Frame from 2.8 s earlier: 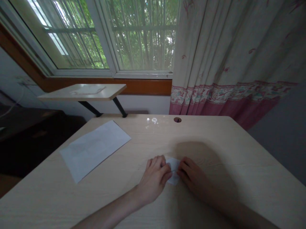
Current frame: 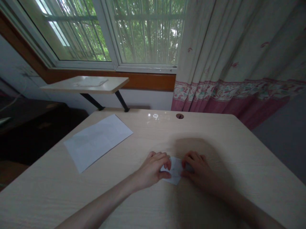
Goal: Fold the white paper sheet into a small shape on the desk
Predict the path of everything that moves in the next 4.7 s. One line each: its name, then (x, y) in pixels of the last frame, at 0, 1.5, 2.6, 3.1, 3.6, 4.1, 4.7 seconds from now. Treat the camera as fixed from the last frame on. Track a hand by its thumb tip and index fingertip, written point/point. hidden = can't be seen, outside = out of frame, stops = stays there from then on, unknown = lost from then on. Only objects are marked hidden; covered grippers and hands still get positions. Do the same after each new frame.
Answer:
left hand: (171, 178)/(169, 170) (169, 181)/(181, 180) (168, 172)/(174, 174) (172, 182)/(180, 180) (170, 178)/(177, 174) (168, 176)/(173, 171) (171, 177)/(172, 168)
right hand: (185, 172)/(184, 169) (188, 170)/(187, 170) (189, 167)/(177, 160) (187, 169)/(176, 160) (186, 170)/(176, 164) (188, 176)/(179, 175) (188, 181)/(178, 179)

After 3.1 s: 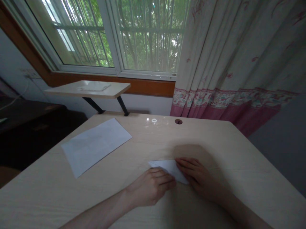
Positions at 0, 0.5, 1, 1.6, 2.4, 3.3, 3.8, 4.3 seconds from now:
left hand: (170, 189)/(178, 186) (168, 184)/(175, 180) (166, 182)/(171, 176) (170, 183)/(170, 174) (168, 178)/(174, 178) (173, 185)/(171, 180) (170, 183)/(169, 183) (169, 181)/(167, 183)
right hand: (186, 175)/(174, 166) (184, 176)/(175, 169) (186, 182)/(177, 181) (186, 187)/(176, 185) (186, 179)/(173, 170) (179, 178)/(175, 172) (180, 178)/(176, 177) (179, 179)/(176, 181)

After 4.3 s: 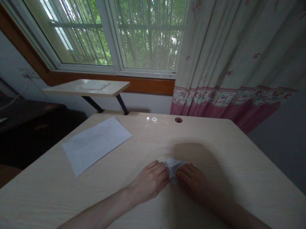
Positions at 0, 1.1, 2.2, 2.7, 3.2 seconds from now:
left hand: (169, 179)/(167, 181) (168, 177)/(166, 181) (168, 176)/(165, 180) (170, 177)/(165, 180) (170, 179)/(165, 174)
right hand: (179, 177)/(176, 179) (179, 177)/(177, 180) (178, 176)/(178, 178) (179, 175)/(178, 179) (180, 175)/(180, 173)

